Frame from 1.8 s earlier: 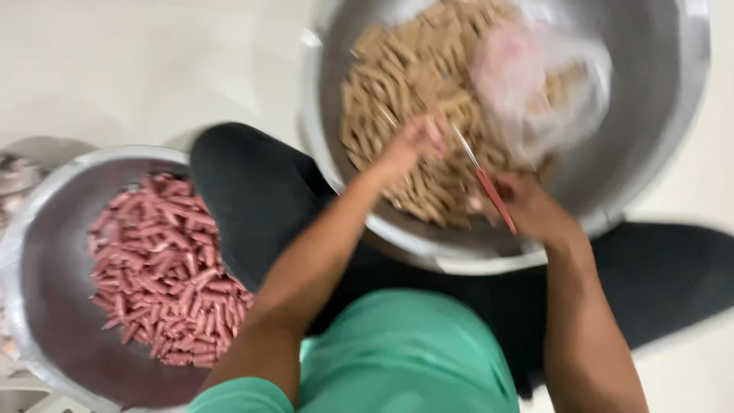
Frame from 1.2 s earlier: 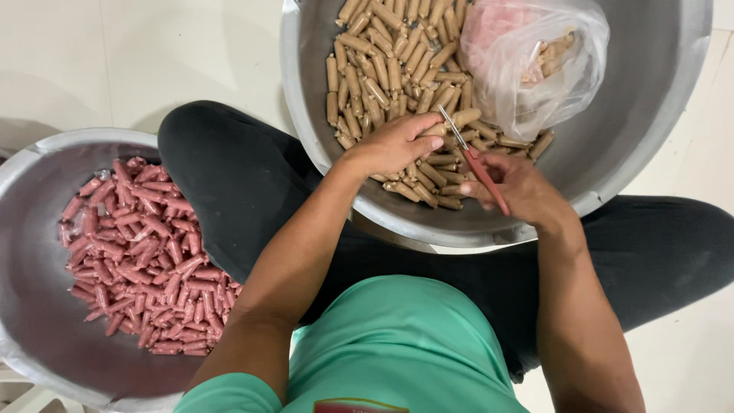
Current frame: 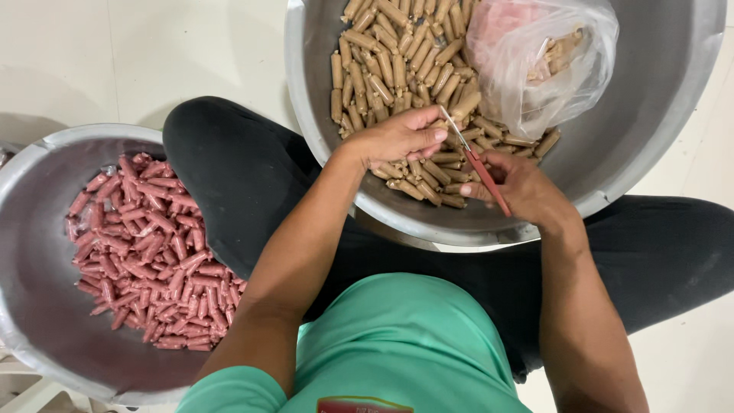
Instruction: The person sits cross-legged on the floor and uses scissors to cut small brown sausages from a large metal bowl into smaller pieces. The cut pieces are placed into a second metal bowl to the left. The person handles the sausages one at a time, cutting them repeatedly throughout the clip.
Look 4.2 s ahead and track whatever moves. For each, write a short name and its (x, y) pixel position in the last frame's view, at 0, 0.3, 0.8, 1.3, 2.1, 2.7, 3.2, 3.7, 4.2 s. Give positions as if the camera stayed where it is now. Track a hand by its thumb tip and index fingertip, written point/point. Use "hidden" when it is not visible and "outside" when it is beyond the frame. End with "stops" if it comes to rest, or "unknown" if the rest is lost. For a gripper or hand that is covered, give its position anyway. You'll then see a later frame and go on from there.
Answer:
red-handled scissors: (471, 156) (485, 148) (475, 160) (483, 148) (474, 156) (497, 139) (533, 124) (539, 125) (552, 112)
string of brown sausages: (447, 120) (405, 89) (444, 108) (408, 91) (446, 120) (458, 72) (512, 76) (516, 77) hidden
left hand: (442, 137)/(448, 133) (433, 97)/(430, 84) (439, 124)/(451, 116) (423, 99)/(434, 96) (442, 132)/(451, 132) (446, 59)/(436, 61) (508, 61)/(495, 67) (512, 62)/(501, 68) (441, 63)/(407, 27)
right hand: (459, 189)/(463, 171) (466, 177)/(472, 166) (465, 188)/(469, 172) (468, 180)/(474, 173) (465, 189)/(470, 175) (476, 165)/(481, 144) (504, 150)/(510, 137) (513, 137)/(517, 146) (521, 133)/(522, 136)

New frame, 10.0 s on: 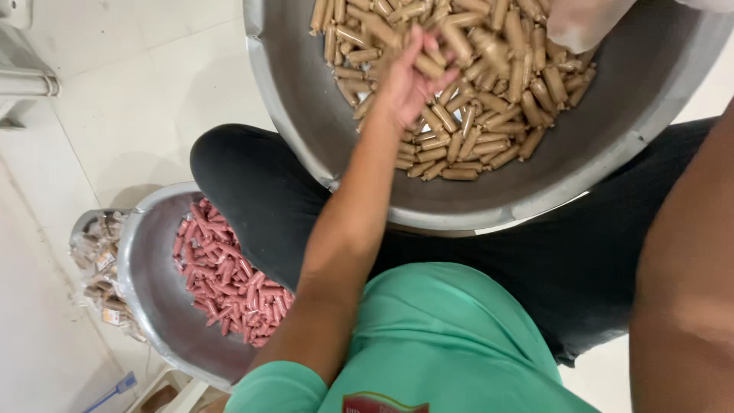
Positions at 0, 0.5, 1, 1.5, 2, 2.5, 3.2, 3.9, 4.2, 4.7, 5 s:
red-handled scissors: hidden hidden hidden outside outside outside outside (479, 91) (461, 105) (497, 97) (547, 83)
clear plastic bag of scraps: hidden hidden hidden (564, 11) (537, 9) outside (557, 4) outside stops
string of brown sausages: (422, 55) (315, 39) (300, 78) (319, 66) (522, 64) (487, 23) (460, 77) (385, 57) (374, 65) (453, 69) (510, 52)
left hand: (417, 35)/(431, 54) (314, 62)/(321, 60) (290, 51)/(306, 45) (328, 62)/(345, 66) (535, 66)/(539, 59) (508, 18)/(506, 27) (464, 66)/(471, 59) (385, 85)/(398, 80) (353, 65)/(384, 71) (444, 83)/(459, 48) (502, 55)/(524, 28)

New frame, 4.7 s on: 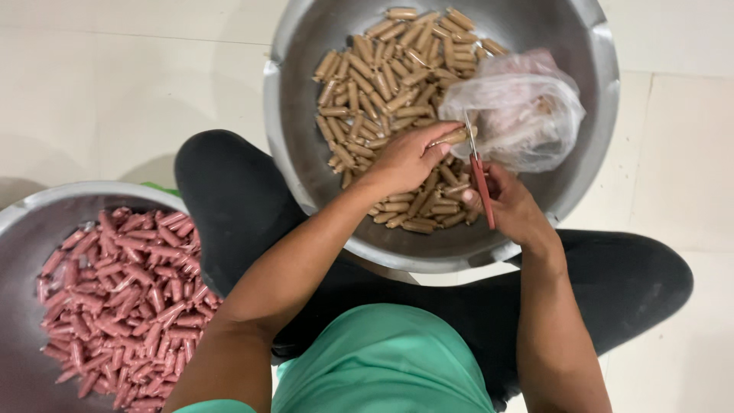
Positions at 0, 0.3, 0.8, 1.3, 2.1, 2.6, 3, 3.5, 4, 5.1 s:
red-handled scissors: (477, 166) (508, 166) (473, 177) (437, 180) (427, 180) (428, 175) (425, 178) (427, 172) (427, 183) (429, 178)
string of brown sausages: (454, 137) (482, 138) (422, 134) (411, 151) (384, 133) (387, 154) (376, 132) (386, 152) (387, 138) (389, 142)
left hand: (446, 145)/(461, 123) (476, 138)/(493, 125) (427, 141)/(433, 136) (403, 160)/(420, 145) (380, 139)/(389, 125) (384, 157)/(397, 153) (378, 135)/(384, 124) (384, 150)/(398, 146) (389, 149)/(398, 136) (389, 155)/(398, 143)
right hand: (461, 192)/(466, 173) (493, 182)/(495, 181) (462, 200)/(463, 191) (430, 209)/(428, 184) (422, 205)/(422, 188) (422, 205)/(428, 196) (422, 207)/(423, 191) (421, 202)/(425, 192) (420, 206)/(422, 191) (423, 209)/(425, 190)

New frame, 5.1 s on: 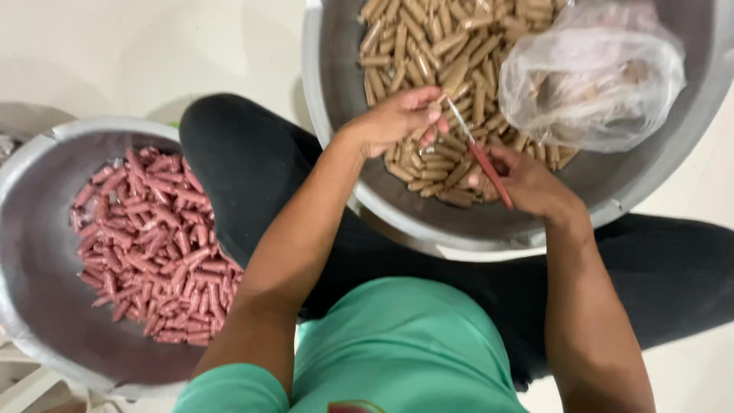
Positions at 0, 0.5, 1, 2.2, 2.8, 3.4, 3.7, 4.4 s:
red-handled scissors: (477, 149) (477, 148) (480, 142) (477, 145) (528, 135) (576, 136) (571, 118) (561, 113)
string of brown sausages: (438, 103) (441, 119) (414, 125) (417, 98) (509, 99) (482, 94) hidden hidden
left hand: (437, 118)/(448, 105) (438, 113)/(452, 99) (427, 116)/(440, 108) (421, 84)/(410, 77) (515, 74)/(492, 86) (503, 90)/(484, 99) (478, 63)/(464, 34) (441, 66)/(436, 65)
right hand: (467, 183)/(469, 162) (465, 177)/(471, 163) (466, 170)/(468, 160) (460, 169)/(466, 155) (498, 161)/(523, 139) (549, 151)/(560, 149) (544, 144)/(553, 136) (532, 140)/(545, 134)

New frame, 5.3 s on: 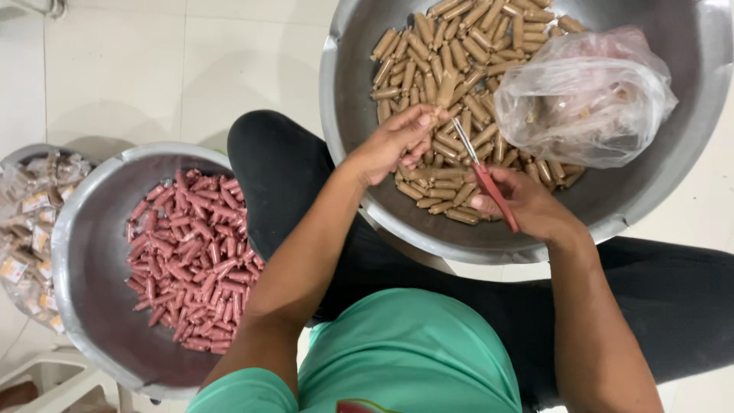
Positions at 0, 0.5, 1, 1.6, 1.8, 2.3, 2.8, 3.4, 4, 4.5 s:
red-handled scissors: (481, 171) (461, 174) (455, 171) (513, 158) (535, 163) (576, 158) (605, 122) (584, 138) (476, 170) (465, 169)
clear plastic bag of scraps: (585, 98) (585, 98) (585, 98) (585, 98) (585, 98) (585, 98) (583, 94) (562, 102) (545, 106) (545, 106)
string of brown sausages: (438, 111) (422, 136) (418, 145) (452, 123) (509, 123) (527, 126) (466, 128) (450, 139) (438, 129) (425, 143)
left hand: (428, 116)/(440, 116) (418, 133)/(435, 125) (414, 147)/(435, 143) (465, 140)/(459, 121) (510, 129)/(519, 121) (525, 126)/(539, 124) (466, 137)/(468, 143) (451, 149)/(460, 147) (435, 141)/(450, 125) (425, 146)/(430, 151)
right hand: (469, 201)/(470, 180) (449, 207)/(450, 186) (447, 204)/(451, 185) (493, 183)/(500, 165) (515, 186)/(521, 171) (551, 178)/(558, 181) (580, 95)/(588, 128) (563, 155)/(582, 169) (468, 198)/(471, 182) (456, 200)/(465, 187)

